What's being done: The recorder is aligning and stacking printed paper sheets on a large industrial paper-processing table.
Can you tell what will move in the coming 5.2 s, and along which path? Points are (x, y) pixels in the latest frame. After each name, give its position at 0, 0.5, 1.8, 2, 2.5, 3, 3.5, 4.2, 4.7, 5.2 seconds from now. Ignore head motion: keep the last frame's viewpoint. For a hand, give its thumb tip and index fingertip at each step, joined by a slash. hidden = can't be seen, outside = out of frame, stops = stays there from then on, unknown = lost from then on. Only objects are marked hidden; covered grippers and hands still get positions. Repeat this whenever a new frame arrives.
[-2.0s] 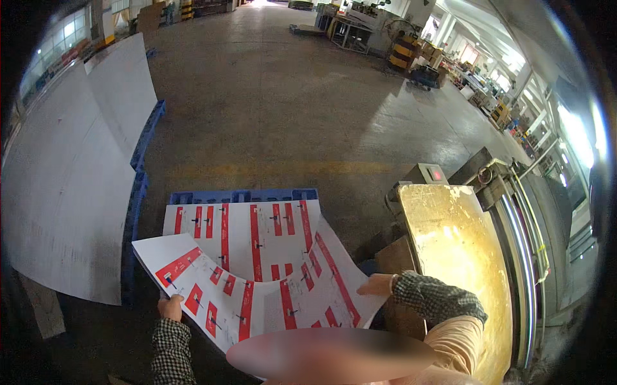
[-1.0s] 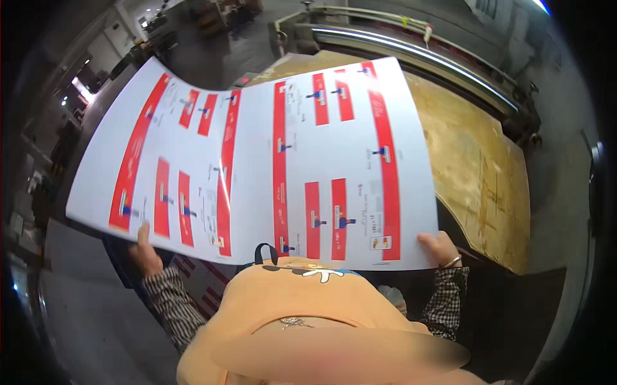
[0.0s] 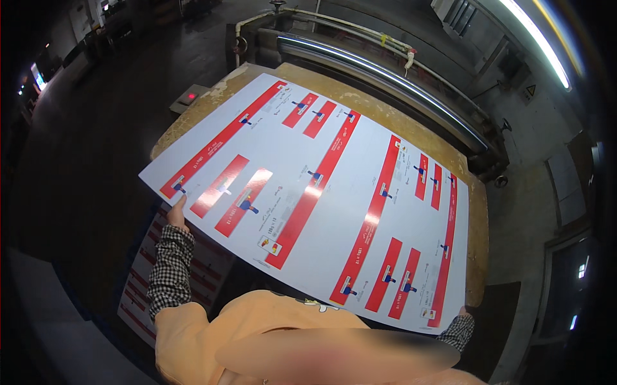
stack of red and white printed sheets: (345, 188) (344, 191) (359, 188) (346, 182) (346, 192) (350, 197) (349, 193) (343, 190) (353, 191) (350, 191)
left hand: (184, 194)/(188, 194) (183, 201)/(187, 208) (144, 143)/(148, 151) (139, 148)/(140, 156) (133, 182)/(124, 196) (280, 277)/(284, 280) (282, 266)/(288, 265) (269, 264)/(274, 262) (282, 264)/(285, 262) (283, 264)/(288, 263)
right hand: (465, 300)/(466, 309) (462, 309)/(458, 315) (473, 330)/(468, 342) (483, 319)/(474, 322) (458, 320)/(445, 331) (471, 312)/(459, 326) (469, 319)/(461, 330) (460, 317)/(455, 330) (467, 320)/(462, 330) (468, 320)/(462, 330)

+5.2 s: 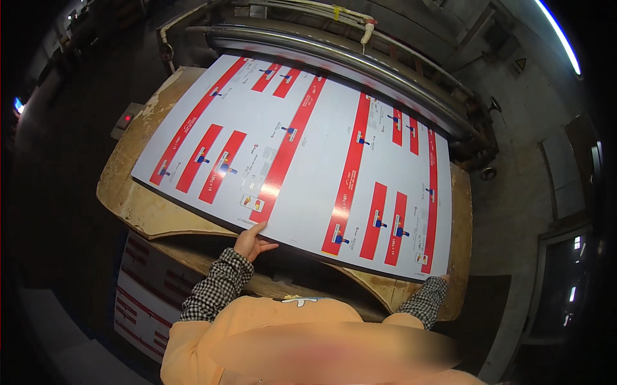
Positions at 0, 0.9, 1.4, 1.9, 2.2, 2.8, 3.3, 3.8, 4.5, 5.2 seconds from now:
stack of red and white printed sheets: (320, 149) (301, 183) (312, 180) (316, 172) (321, 155) (278, 233) (306, 180) (269, 234) (310, 170) (273, 234)
red and white printed sheet: hidden (300, 150) (305, 140) (339, 87) (339, 87) hidden hidden hidden hidden hidden
red and white printed sheet: hidden hidden hidden hidden hidden (322, 144) (328, 106) hidden hidden hidden
red and white printed sheet: hidden hidden hidden hidden hidden hidden hidden (315, 145) (333, 101) hidden
left hand: (264, 222)/(269, 221) (270, 237)/(277, 228) (265, 228)/(271, 227) (263, 226)/(270, 225) (264, 232)/(270, 227) (263, 229)/(271, 224) (268, 226)/(274, 224) (259, 226)/(270, 223) (266, 229)/(272, 228) (259, 227)/(269, 227)
right hand: (452, 270)/(447, 280) (314, 241)/(308, 226) (309, 240)/(308, 227) (286, 237)/(287, 205) (292, 237)/(288, 217) (301, 239)/(295, 229) (296, 248)/(291, 212) (304, 233)/(298, 222) (291, 243)/(287, 212) (299, 232)/(293, 223)

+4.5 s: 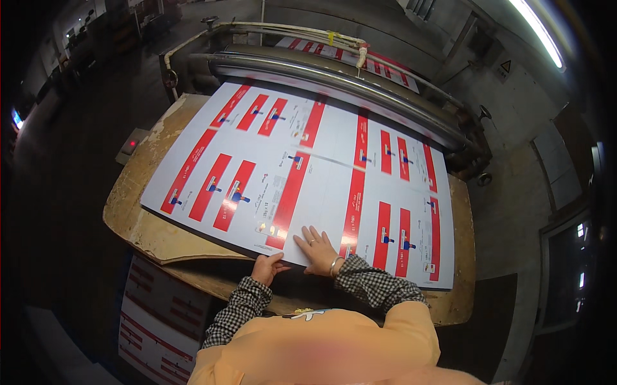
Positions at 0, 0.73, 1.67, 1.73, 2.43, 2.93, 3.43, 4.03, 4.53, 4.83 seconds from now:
stack of red and white printed sheets: (320, 193) (286, 256) (281, 255) (280, 253) (320, 192) (286, 259) (313, 203) (280, 255) (303, 227) (324, 185)
red and white printed sheet: hidden hidden (328, 166) (327, 165) (338, 123) hidden hidden hidden hidden hidden
red and white printed sheet: hidden hidden hidden hidden hidden (331, 168) (337, 135) hidden hidden hidden
red and white printed sheet: hidden hidden hidden hidden hidden hidden hidden (331, 164) (335, 143) (335, 143)
right hand: (305, 264)/(300, 234) (313, 253)/(306, 244) (320, 250)/(313, 240) (317, 254)/(309, 244) (309, 257)/(305, 235) (314, 257)/(308, 244) (301, 265)/(297, 227) (319, 251)/(309, 238) (308, 226)/(310, 209) (312, 262)/(302, 239)

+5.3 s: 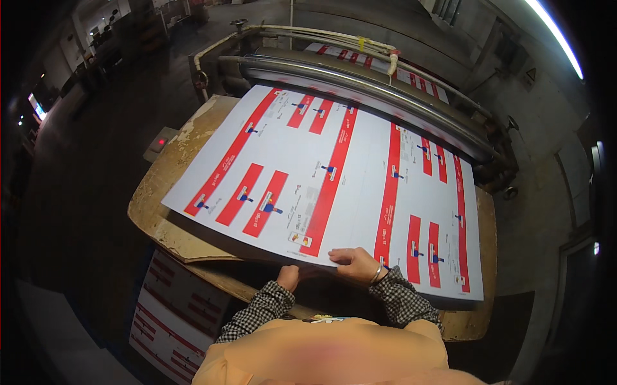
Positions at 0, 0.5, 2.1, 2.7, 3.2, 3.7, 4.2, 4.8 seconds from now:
stack of red and white printed sheets: (304, 267) (333, 230) (306, 257) (324, 264) (348, 217) (303, 270) (343, 230) (355, 202)
red and white printed sheet: (359, 181) (369, 152) hidden hidden hidden hidden hidden hidden
red and white printed sheet: hidden hidden (353, 186) (361, 182) (383, 149) hidden hidden hidden
red and white printed sheet: hidden hidden hidden hidden (362, 201) (370, 192) (376, 153) hidden
right hand: (340, 268)/(333, 257) (333, 246)/(336, 228) (347, 259)/(339, 248) (343, 250)/(340, 240) (332, 266)/(333, 255) (332, 270)/(329, 262) (321, 272)/(320, 243) (332, 262)/(336, 245)

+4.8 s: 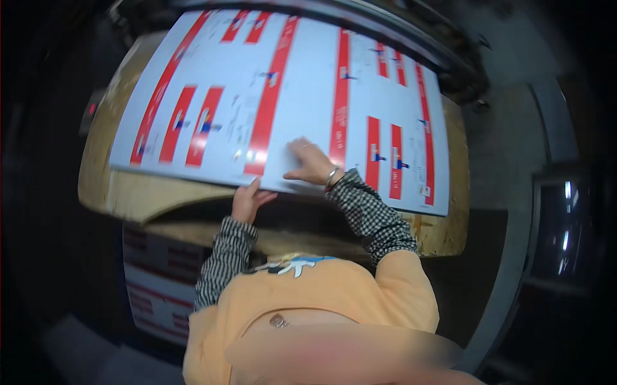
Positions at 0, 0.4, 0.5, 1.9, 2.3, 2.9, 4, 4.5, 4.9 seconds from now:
stack of red and white printed sheets: (304, 106) (260, 189) (256, 184) (262, 187) (278, 176) (271, 176) (267, 182) (264, 194) (289, 144)
red and white printed sheet: hidden hidden hidden (308, 88) (309, 74) (314, 17) hidden hidden hidden
red and white printed sheet: hidden hidden hidden hidden hidden (300, 90) (309, 39) hidden hidden
red and white printed sheet: hidden hidden hidden hidden hidden hidden (296, 99) (297, 99) (304, 67)
left hand: (256, 178)/(265, 177) (265, 190)/(267, 178) (265, 188)/(267, 178) (249, 183)/(258, 176) (250, 179)/(259, 180) (253, 185)/(262, 180) (260, 188)/(266, 181) (254, 181)/(264, 179) (257, 181)/(264, 179)
right hand: (289, 179)/(290, 158) (302, 187)/(294, 168) (304, 180)/(297, 167) (293, 184)/(282, 171) (291, 158)/(288, 149) (303, 171)/(293, 158) (301, 177)/(291, 163) (299, 186)/(290, 175) (286, 185)/(280, 150)

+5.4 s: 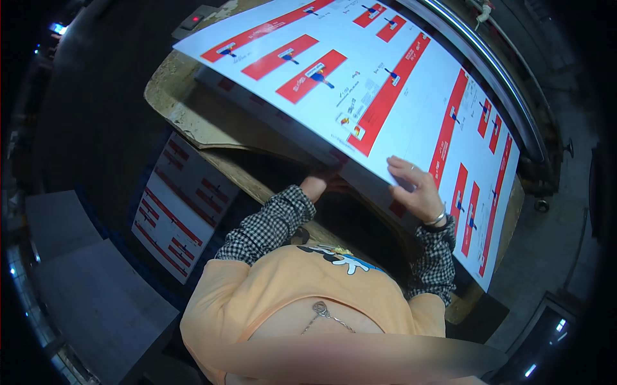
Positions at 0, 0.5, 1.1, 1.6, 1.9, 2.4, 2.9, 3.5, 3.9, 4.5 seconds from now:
stack of red and white printed sheets: (323, 159) (347, 173) (343, 178) (335, 179) (362, 162) (343, 173) (334, 177) (407, 117) (416, 106) (417, 106)
red and white printed sheet: (410, 106) (423, 96) (460, 64) hidden hidden hidden hidden hidden hidden hidden
red and white printed sheet: hidden hidden (426, 116) (434, 108) (437, 91) (462, 57) hidden hidden hidden hidden
red and white printed sheet: hidden hidden hidden hidden hidden (423, 111) (426, 109) (452, 66) hidden hidden
right hand: (394, 185)/(391, 167) (378, 182)/(379, 168) (376, 192)/(373, 168) (376, 197)/(373, 180) (387, 155)/(396, 144) (377, 186)/(374, 168) (370, 190)/(367, 176) (360, 190)/(366, 154) (359, 199)/(370, 158) (360, 195)/(373, 159)

